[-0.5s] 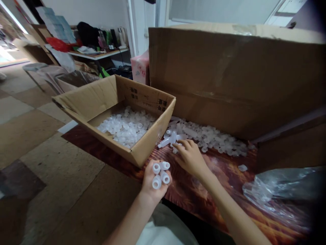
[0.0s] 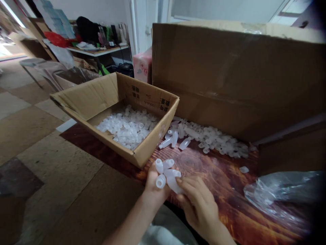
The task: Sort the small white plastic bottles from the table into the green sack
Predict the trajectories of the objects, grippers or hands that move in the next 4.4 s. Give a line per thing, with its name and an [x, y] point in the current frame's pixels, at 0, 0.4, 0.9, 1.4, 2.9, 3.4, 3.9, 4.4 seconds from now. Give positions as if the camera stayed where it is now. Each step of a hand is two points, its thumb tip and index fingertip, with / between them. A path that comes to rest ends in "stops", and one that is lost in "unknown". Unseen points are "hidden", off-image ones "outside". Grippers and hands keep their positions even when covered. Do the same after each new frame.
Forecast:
bunch of small white plastic bottles: [166, 174] [172, 177] [169, 177] [174, 180] hidden [213, 167] stops
small white plastic bottle: [185, 144] [185, 144] [192, 148] [197, 171] hidden hidden hidden hidden
left hand: [163, 158]/[164, 163] [169, 164]/[174, 169] [164, 162]/[165, 167] [173, 165]/[175, 168] unknown
right hand: [185, 193]/[180, 182] [179, 194]/[175, 186] [193, 145]/[192, 142] [198, 174]/[200, 157] [231, 192]/[224, 175] [246, 163]/[241, 160] [236, 153]/[237, 151] [223, 155]/[223, 153]

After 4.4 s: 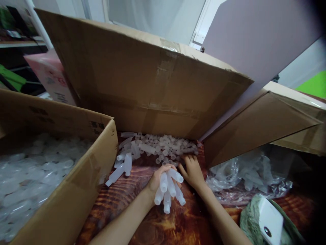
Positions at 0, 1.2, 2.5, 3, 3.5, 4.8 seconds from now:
bunch of small white plastic bottles: [169, 189] [168, 190] [175, 200] [175, 197] [178, 201] [190, 201]
handful of translucent bottle caps: hidden [209, 200] hidden hidden hidden outside
left hand: [171, 167]/[175, 170] [170, 168]/[174, 172] [180, 175]/[179, 179] [179, 172]/[178, 176] [183, 175]/[180, 181] [193, 178]/[189, 178]
right hand: [180, 162]/[180, 160] [214, 183]/[204, 185] [199, 208]/[187, 200] [197, 196]/[189, 187] [204, 207]/[195, 191] [221, 218]/[204, 208]

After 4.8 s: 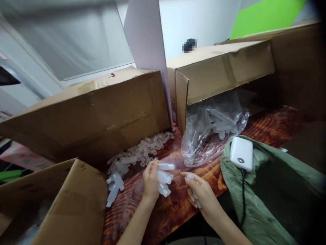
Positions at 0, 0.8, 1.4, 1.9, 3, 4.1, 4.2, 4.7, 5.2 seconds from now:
bunch of small white plastic bottles: [164, 178] [193, 168] [190, 172] [191, 174] hidden [188, 184] [190, 184] [187, 182] [188, 185]
handful of translucent bottle caps: [195, 194] [216, 192] [225, 194] [224, 200] [223, 208] hidden hidden hidden [224, 204]
left hand: [158, 161]/[160, 163] [181, 154]/[184, 153] stops
right hand: [186, 175]/[182, 176] [203, 185]/[203, 176] [205, 198]/[206, 177] [201, 203]/[200, 177] [216, 184]/[213, 192] [207, 192]/[201, 179] [210, 199]/[203, 178] [216, 210]/[202, 180] [205, 191]/[204, 177]

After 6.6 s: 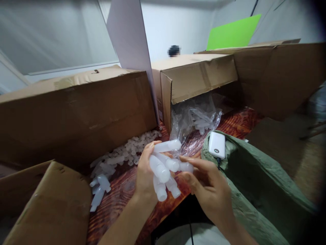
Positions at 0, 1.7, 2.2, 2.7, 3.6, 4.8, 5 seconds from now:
bunch of small white plastic bottles: [165, 167] [179, 170] [174, 168] [117, 154] [111, 148] [127, 149] [129, 149]
handful of translucent bottle caps: [186, 167] hidden hidden hidden [141, 158] [142, 163] [146, 161]
left hand: [154, 144]/[160, 143] [168, 147]/[174, 151] [160, 146]/[167, 149] [90, 137]/[103, 132] [89, 136]/[98, 131] unknown

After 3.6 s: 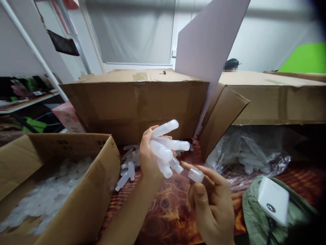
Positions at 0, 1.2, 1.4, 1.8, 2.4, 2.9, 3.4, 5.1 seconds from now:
bunch of small white plastic bottles: [165, 148] [180, 157] [183, 158] [179, 155] [186, 159] [191, 164] [193, 165] outside
handful of translucent bottle caps: [196, 175] [191, 179] [195, 179] [199, 187] [205, 201] [201, 196] [201, 198] hidden
right hand: [196, 186]/[197, 167] [191, 183]/[191, 176] [195, 179]/[190, 187] [184, 201]/[184, 203] [204, 209]/[206, 197] [203, 201]/[199, 195] [206, 203]/[200, 200] unknown

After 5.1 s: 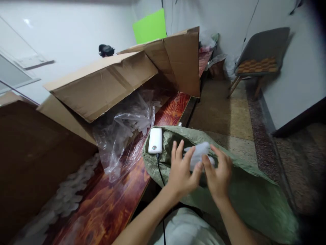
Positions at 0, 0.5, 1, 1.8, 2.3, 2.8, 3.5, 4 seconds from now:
green woven sack: [229, 182] [213, 174] [202, 169] [196, 181] [120, 175] stops
left hand: [192, 161]/[186, 146] [142, 184]/[143, 176] [197, 195]/[191, 190] [162, 158]/[162, 146] [158, 161]/[160, 153] outside outside outside

